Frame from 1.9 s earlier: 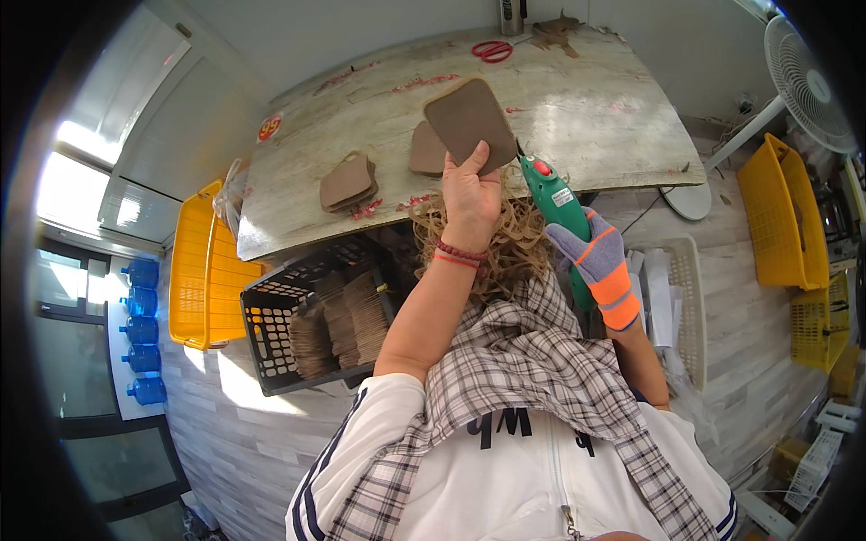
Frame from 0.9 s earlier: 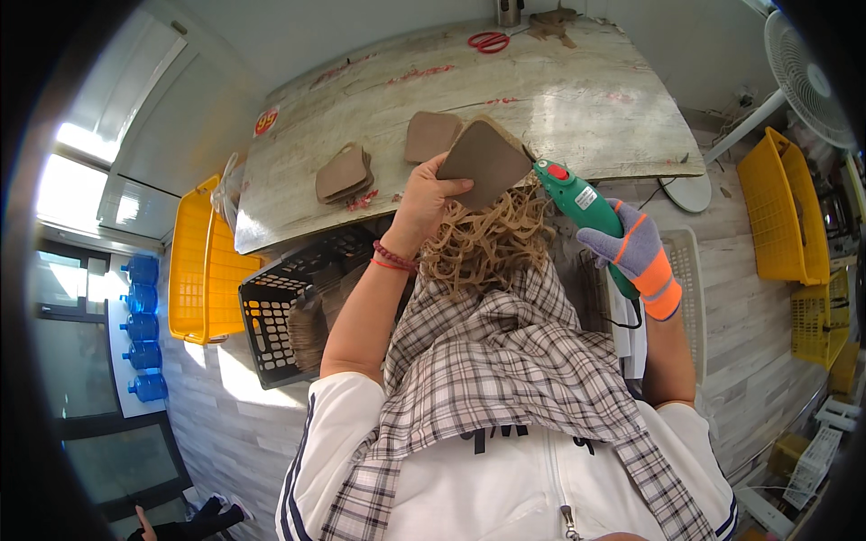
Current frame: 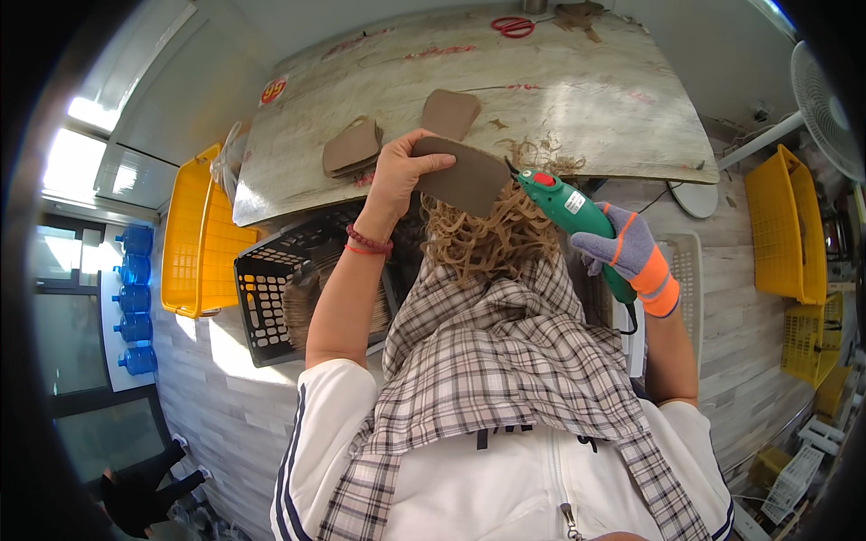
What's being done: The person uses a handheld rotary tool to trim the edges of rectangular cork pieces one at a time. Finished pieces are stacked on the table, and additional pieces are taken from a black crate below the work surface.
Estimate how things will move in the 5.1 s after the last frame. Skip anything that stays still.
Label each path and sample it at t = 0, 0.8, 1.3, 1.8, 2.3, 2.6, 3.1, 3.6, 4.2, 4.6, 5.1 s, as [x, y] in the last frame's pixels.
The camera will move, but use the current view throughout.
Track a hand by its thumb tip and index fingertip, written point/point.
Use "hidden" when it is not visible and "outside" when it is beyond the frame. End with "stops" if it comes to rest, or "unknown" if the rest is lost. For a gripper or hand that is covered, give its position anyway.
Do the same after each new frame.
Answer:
green electric cutter: [572, 212] [525, 202] [568, 203] [569, 214] [566, 185] [566, 184] [582, 165] [591, 203] [561, 204] [560, 216] [537, 218]
brown rectangular cork piece: [463, 176] [452, 204] [348, 146] stops
brown rectangular cork piece: [449, 114] [449, 114] [449, 114] [464, 110] [469, 95] [476, 102] [505, 135] [489, 154] [487, 196] [447, 187] [463, 216]
left hand: [452, 160]/[448, 148] [438, 176]/[441, 160] [416, 125]/[389, 103] [460, 133]/[439, 120] [475, 111]/[459, 98] [485, 118]/[468, 106] [511, 154]/[500, 135] [476, 172]/[476, 142] [474, 210]/[482, 184] [439, 174]/[434, 159] [467, 198]/[467, 187]
right hand: [574, 240]/[577, 222] [526, 229]/[535, 208] [562, 228]/[573, 218] [565, 238]/[576, 223] [558, 208]/[568, 198] [555, 208]/[566, 197] [568, 191]/[580, 186] [586, 233]/[596, 209] [558, 234]/[566, 214] [561, 245]/[566, 228] [538, 249]/[547, 230]

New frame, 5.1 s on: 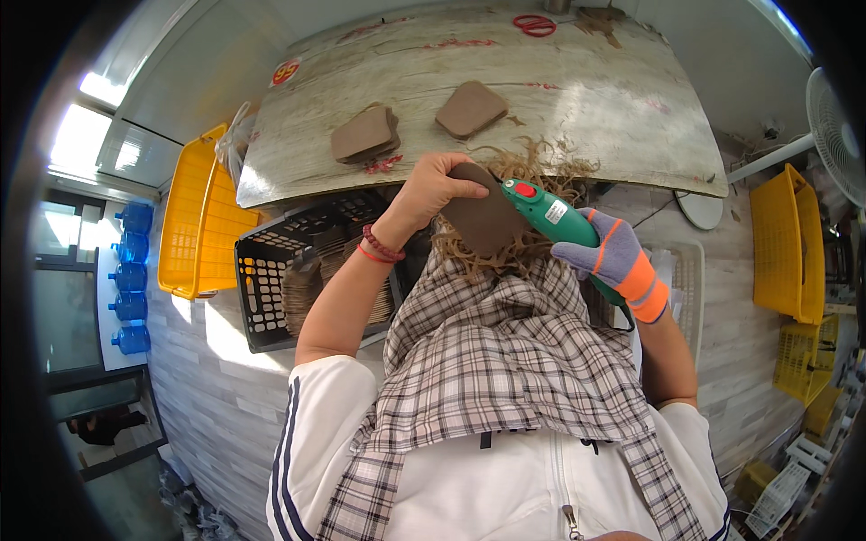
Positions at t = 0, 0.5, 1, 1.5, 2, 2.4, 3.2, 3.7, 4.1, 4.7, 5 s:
green electric cutter: [553, 219] [577, 202] [582, 219] [585, 205] [589, 195] [608, 179] [604, 210] [595, 213] [575, 218] [579, 203] [587, 209]
brown rectangular cork piece: [483, 211] [357, 127] [363, 129] [363, 129] [363, 129] [363, 129] [363, 129] [363, 129] [363, 129] hidden hidden
brown rectangular cork piece: [471, 108] [471, 108] [482, 102] [503, 90] [529, 100] [553, 141] [533, 177] [494, 174] [495, 196] [361, 125] [365, 130]
left hand: [484, 194]/[485, 182] [344, 123]/[334, 113] [474, 127]/[450, 105] [486, 110]/[475, 102] [517, 122]/[502, 106] [541, 159]/[531, 139] [507, 189]/[518, 162] [478, 165]/[476, 150] [493, 177]/[495, 166] [354, 119]/[348, 108] [438, 119]/[416, 93]
right hand: [553, 250]/[562, 231] [570, 227]/[579, 214] [577, 239]/[585, 229] [577, 226]/[587, 216] [578, 217]/[590, 208] [595, 202]/[603, 199] [596, 238]/[607, 216] [593, 241]/[598, 226] [576, 250]/[582, 230] [572, 229]/[582, 213] [581, 233]/[591, 222]

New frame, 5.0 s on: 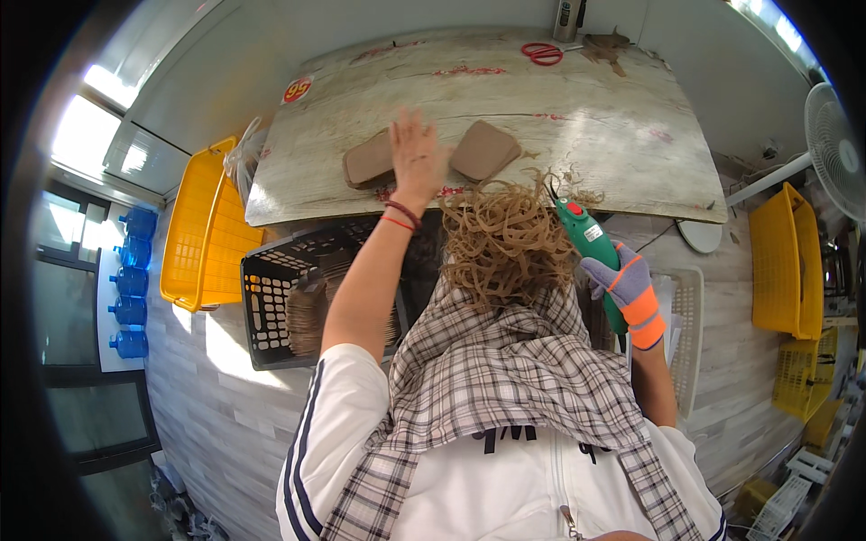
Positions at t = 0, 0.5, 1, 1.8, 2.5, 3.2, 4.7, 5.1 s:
green electric cutter: [590, 239] [588, 242] [592, 224] [617, 212] [591, 233] [577, 247] [589, 239] [589, 243]
brown rectangular cork piece: [483, 150] [508, 143] [531, 129] [551, 172] [522, 218] [483, 215] [376, 155] [376, 155]
left hand: [446, 147]/[425, 121] [489, 150]/[475, 145] [520, 140]/[505, 127] [535, 184]/[531, 164] [503, 220]/[508, 197] [471, 193]/[471, 183] [480, 156]/[457, 127] [480, 147]/[460, 147]
right hand: [584, 262]/[593, 251] [583, 264]/[592, 251] [581, 245]/[591, 238] [605, 239]/[616, 227] [586, 261]/[593, 247] [578, 276]/[580, 259] [583, 262]/[591, 252] [583, 265]/[592, 254]

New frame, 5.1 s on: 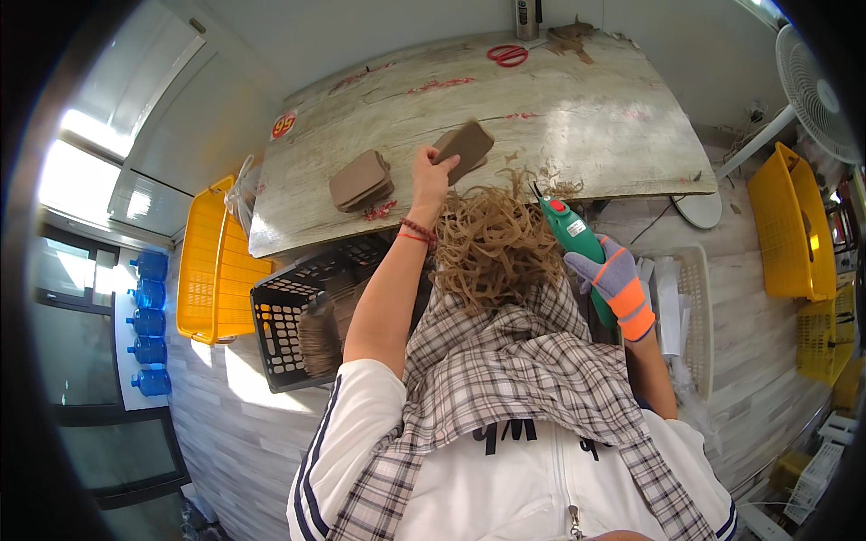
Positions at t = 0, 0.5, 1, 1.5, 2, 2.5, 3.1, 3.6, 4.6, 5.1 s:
green electric cutter: [574, 234] [566, 217] [577, 199] [595, 215] [574, 228] [568, 238] [542, 241] [551, 222] [576, 236] [573, 211]
brown rectangular cork piece: [463, 150] [469, 137] [500, 165] [495, 182] [496, 219] [459, 219] [470, 243] [348, 175] [359, 177] [359, 177]
brown rectangular cork piece: hidden [436, 154] [436, 154] [436, 154] [436, 154] [436, 154] [436, 154] [436, 154] [457, 155] [475, 138]
left hand: [458, 156]/[440, 159] [479, 152]/[463, 138] [511, 181]/[497, 162] [484, 196]/[483, 169] [486, 230]/[495, 201] [454, 201]/[448, 187] [479, 225]/[477, 211] [339, 170]/[336, 160] [460, 160]/[441, 156] [487, 150]/[470, 136]
right hand: [569, 257]/[579, 245] [555, 239]/[568, 231] [565, 223]/[575, 217] [592, 246]/[599, 228] [571, 255]/[580, 237] [568, 265]/[574, 250] [543, 268]/[556, 256] [550, 247]/[558, 234] [573, 256]/[581, 248] [563, 235]/[574, 230]

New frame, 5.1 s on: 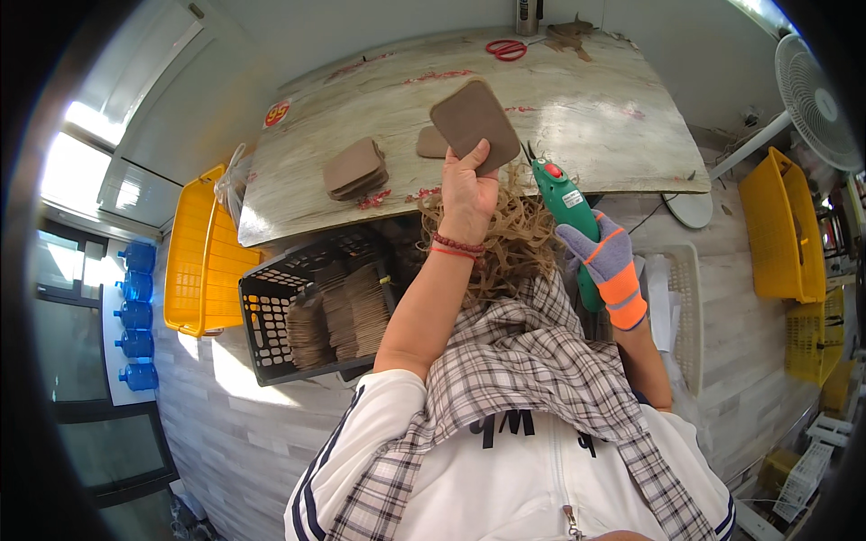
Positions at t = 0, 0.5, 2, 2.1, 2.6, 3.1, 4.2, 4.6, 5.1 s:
green electric cutter: [568, 204] [581, 196] [568, 223] [568, 225] [558, 237] [545, 238] [580, 231] [574, 238] [575, 247]
brown rectangular cork piece: [475, 126] [515, 155] [495, 213] [486, 209] [465, 211] [478, 233] [382, 155] [390, 149] [342, 140]
left hand: [483, 141]/[466, 127] [523, 170]/[510, 148] [478, 221]/[488, 195] [470, 210]/[471, 188] [457, 192]/[455, 179] [479, 219]/[482, 202] [383, 165]/[390, 128] [381, 173]/[396, 124] [352, 146]/[352, 147]
right hand: [559, 227]/[569, 222] [570, 216]/[579, 213] [563, 249]/[571, 234] [565, 251]/[572, 238] [561, 264]/[566, 247] [546, 265]/[554, 251] [576, 252]/[584, 242] [568, 259]/[579, 248] [571, 268]/[580, 258]

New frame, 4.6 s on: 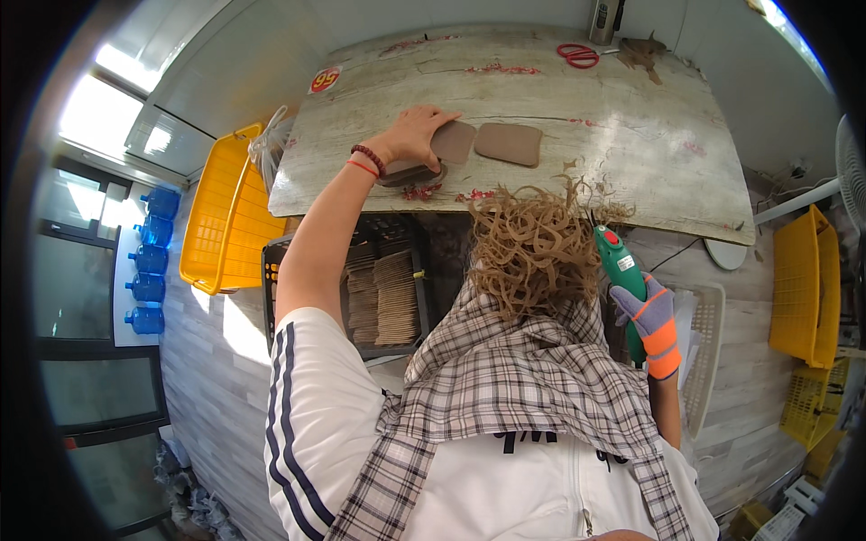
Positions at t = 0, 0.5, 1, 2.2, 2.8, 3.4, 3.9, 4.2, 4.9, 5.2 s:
green electric cutter: [621, 269] [619, 277] [631, 279] [629, 280] [628, 284] [621, 234] [622, 236] [640, 225] [640, 261] [629, 251]
brown rectangular cork piece: [451, 141] [403, 124] [378, 119] [411, 144] [406, 150] stops
brown rectangular cork piece: [509, 143] [509, 143] [509, 143] [509, 143] [518, 143] [524, 124] [555, 143] [577, 173] [554, 200] [558, 228]
left hand: [435, 162]/[457, 113] [410, 131]/[408, 130] [391, 134]/[390, 119] [411, 180]/[408, 115] [495, 153]/[495, 122] [523, 137]/[512, 123] [557, 158]/[546, 140] [579, 189]/[570, 167] [537, 210]/[541, 185] [541, 236]/[546, 210]
right hand: [613, 291]/[623, 280] [612, 298]/[622, 288] [623, 299]/[632, 291] [620, 301]/[630, 293] [618, 301]/[628, 292] [608, 257]/[618, 248] [607, 259]/[616, 253] [624, 249]/[633, 243] [630, 291]/[639, 267] [620, 281]/[630, 259]

